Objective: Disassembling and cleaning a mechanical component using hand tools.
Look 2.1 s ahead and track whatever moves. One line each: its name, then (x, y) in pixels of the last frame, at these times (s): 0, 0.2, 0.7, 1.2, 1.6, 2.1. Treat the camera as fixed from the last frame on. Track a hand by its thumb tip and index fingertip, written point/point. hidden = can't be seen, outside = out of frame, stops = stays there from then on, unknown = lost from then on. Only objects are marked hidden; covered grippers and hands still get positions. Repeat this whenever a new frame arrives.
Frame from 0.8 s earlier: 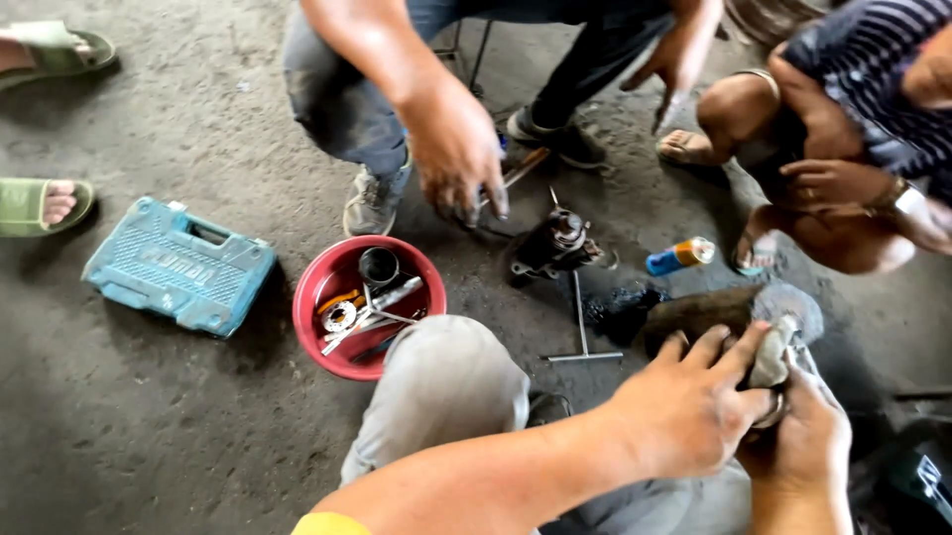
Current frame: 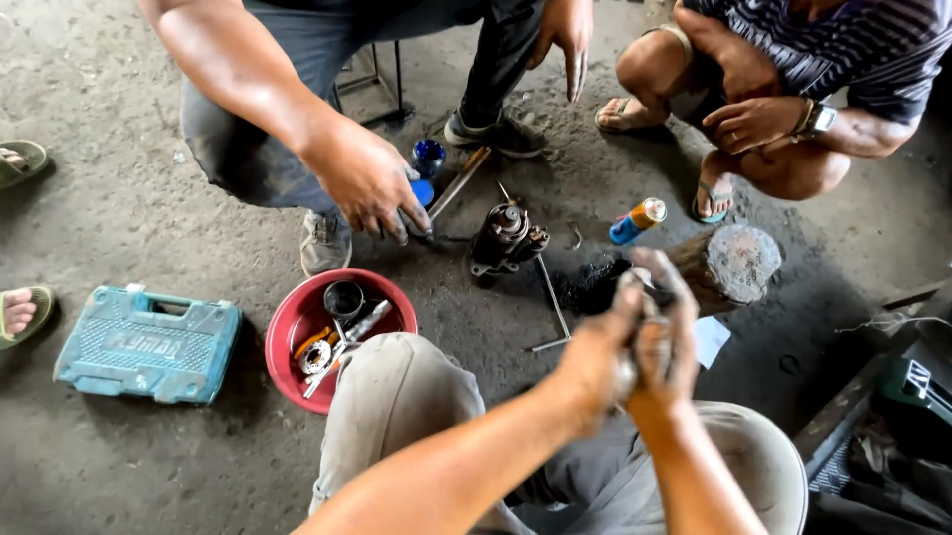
dirty grey rag: (640, 339) (612, 316) (610, 368) (455, 117) stops
left hand: (654, 283)/(675, 332) (586, 269)/(617, 327) (606, 281)/(633, 317) (512, 242)/(581, 248) (315, 255)/(374, 277) (312, 379)/(303, 372)
right hand: (655, 321)/(655, 256) (609, 340)/(642, 257) (628, 324)/(621, 271) (756, 258)/(715, 228) (625, 361)/(619, 335) (637, 380)/(647, 365)

